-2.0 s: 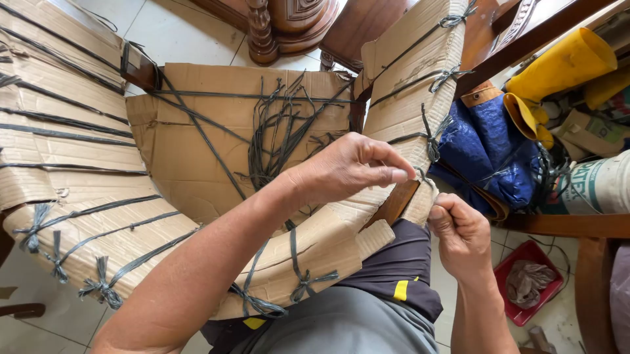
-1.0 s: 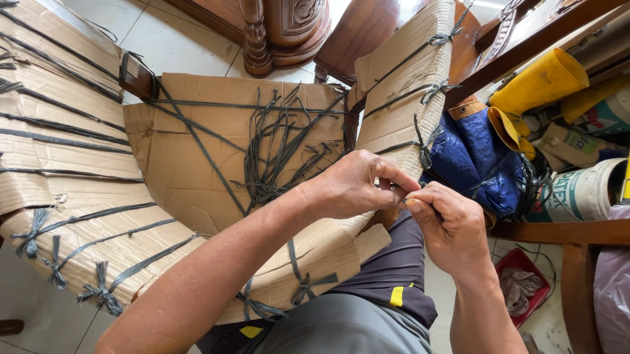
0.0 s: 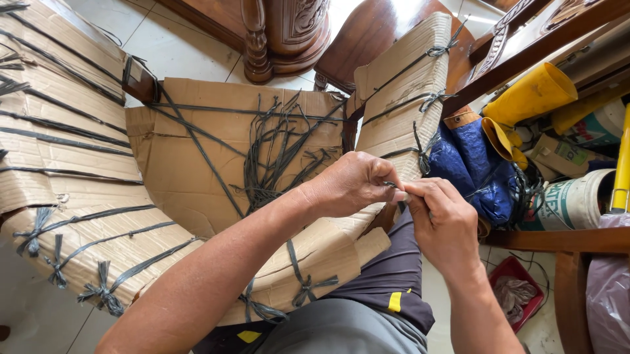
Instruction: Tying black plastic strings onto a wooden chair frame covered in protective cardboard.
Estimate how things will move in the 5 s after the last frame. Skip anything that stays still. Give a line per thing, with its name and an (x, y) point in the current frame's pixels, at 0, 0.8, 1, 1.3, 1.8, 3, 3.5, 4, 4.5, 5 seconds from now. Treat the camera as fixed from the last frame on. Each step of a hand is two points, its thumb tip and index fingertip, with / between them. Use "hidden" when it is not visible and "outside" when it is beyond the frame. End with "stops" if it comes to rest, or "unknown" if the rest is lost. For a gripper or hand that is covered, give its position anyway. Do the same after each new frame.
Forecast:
black plastic string: (398, 189) (375, 191) (385, 194) (395, 192) (396, 200) (402, 193) (396, 194) (404, 194) (398, 200) (397, 194)
left hand: (398, 199)/(400, 198) (385, 163)/(386, 168) (398, 161)/(382, 177) (394, 206)/(382, 205) (366, 198)/(352, 209) (404, 210)/(401, 203) (405, 190)/(403, 184) (396, 198)/(403, 156) (389, 206)/(407, 167) (396, 185)/(388, 185)
right hand: (405, 191)/(401, 185) (390, 196)/(380, 190) (398, 192)/(394, 194) (395, 191)/(391, 193) (422, 206)/(416, 208) (407, 194)/(401, 190) (398, 197)/(402, 197) (404, 199)/(409, 192) (405, 206)/(404, 197) (405, 193)/(401, 197)

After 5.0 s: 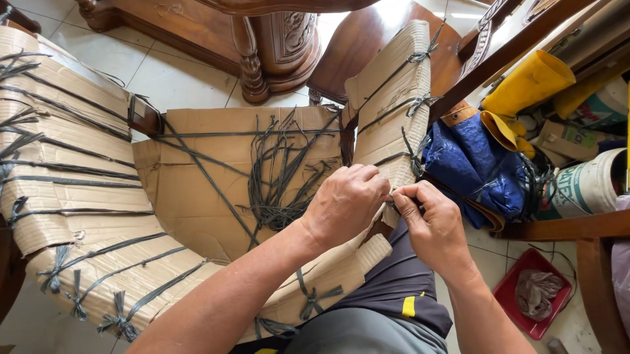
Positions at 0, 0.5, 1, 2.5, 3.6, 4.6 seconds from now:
black plastic string: hidden hidden hidden hidden (266, 144) (339, 123)
left hand: (387, 190)/(378, 191) (383, 198)/(384, 191) (381, 202)/(379, 196) (277, 181)/(277, 183) (263, 134)/(267, 134) (260, 128)/(260, 128)
right hand: (396, 197)/(393, 201) (396, 193)/(393, 198) (395, 197)/(392, 197) (399, 222)/(396, 218) (385, 223)/(385, 219) (427, 123)/(414, 138)

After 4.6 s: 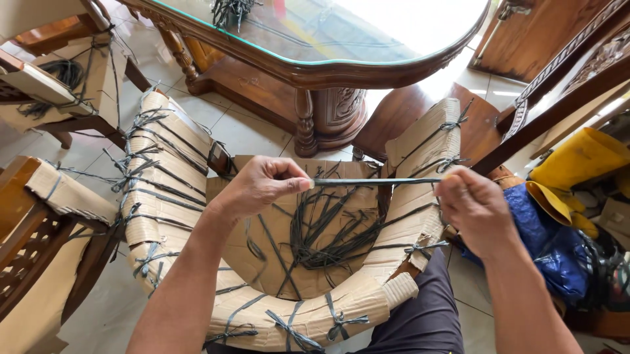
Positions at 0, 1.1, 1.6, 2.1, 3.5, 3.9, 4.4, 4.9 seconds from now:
black plastic string: (372, 181) (388, 180) (364, 208) (312, 190) (301, 158) (324, 179) (323, 251) hidden
left hand: (307, 186)/(307, 185) (248, 154)/(245, 173) (260, 157)/(253, 176) (268, 168)/(263, 171) (300, 163)/(286, 176) (301, 167)/(288, 175) (335, 249)/(341, 241) (348, 274)/(341, 267)

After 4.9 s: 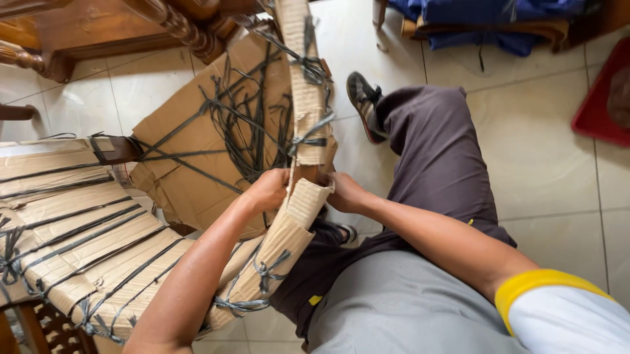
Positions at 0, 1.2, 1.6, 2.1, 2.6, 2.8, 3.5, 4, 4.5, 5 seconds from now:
black plastic string: hidden (319, 213) (310, 204) (317, 198) (328, 214) (319, 211) (315, 215) (303, 219) (315, 233) (301, 219)
left hand: (302, 194)/(296, 189) (299, 273)/(308, 234) (304, 235)/(307, 229) (303, 222)/(295, 217) (314, 238)/(303, 232) (308, 232)/(295, 233) (284, 213)/(269, 187) (280, 242)/(268, 246) (287, 251)/(269, 256) (257, 229)/(241, 248)
right hand: (317, 190)/(314, 192) (318, 248)/(323, 246) (318, 218)/(271, 204) (325, 211)/(320, 192) (323, 240)/(323, 235) (321, 241)/(322, 238) (317, 224)/(315, 231) (326, 228)/(319, 227) (333, 245)/(322, 235) (346, 234)/(345, 239)

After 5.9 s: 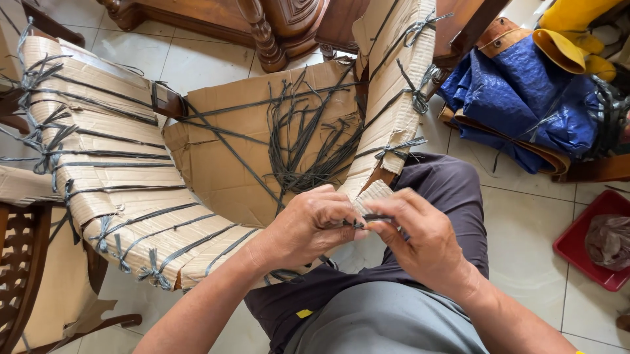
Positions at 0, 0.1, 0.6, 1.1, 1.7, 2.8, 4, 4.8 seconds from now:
black plastic string: (362, 221) (358, 224) (358, 231) (355, 235) (372, 212) (357, 214) stops
bundle of black plastic strings: (305, 143) (305, 143) (305, 143) (305, 143) (305, 143) (305, 143) (300, 164) (246, 126)
left hand: (362, 238)/(360, 231) (362, 237)/(360, 230) (359, 223)/(356, 221) (341, 239)/(345, 210) (365, 220)/(378, 216) (299, 186)/(305, 162) (218, 55)/(189, 43) (240, 77)/(250, 87)
right hand: (372, 225)/(370, 201) (372, 224)/(371, 216) (377, 256)/(377, 262) (368, 248)/(371, 257) (383, 217)/(368, 209) (388, 233)/(384, 228) (266, 53)/(269, 53) outside

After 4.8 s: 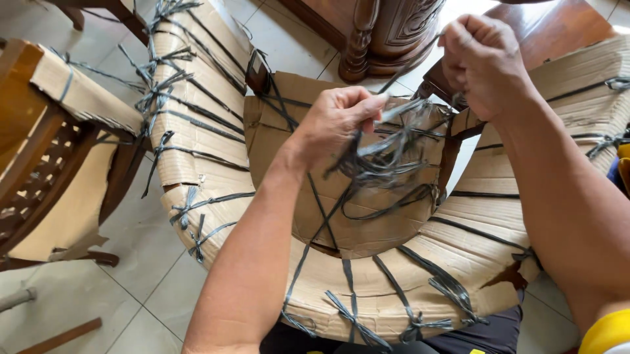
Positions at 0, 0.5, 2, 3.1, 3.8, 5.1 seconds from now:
bundle of black plastic strings: (382, 162) (386, 169) (386, 157) (403, 198) stops
black plastic string: (408, 65) (404, 50) (373, 81) (386, 96) (364, 49) (353, 81)
left hand: (380, 103)/(382, 116) (356, 91)/(369, 97) (360, 96)/(370, 97) (390, 115)/(378, 70) (278, 41)/(293, 60) (222, 49)/(226, 69)
right hand: (446, 31)/(449, 46) (447, 44)/(450, 29) (406, 77)/(403, 62) (403, 77)/(400, 94) (453, 46)/(456, 50) (449, 58)/(446, 56)

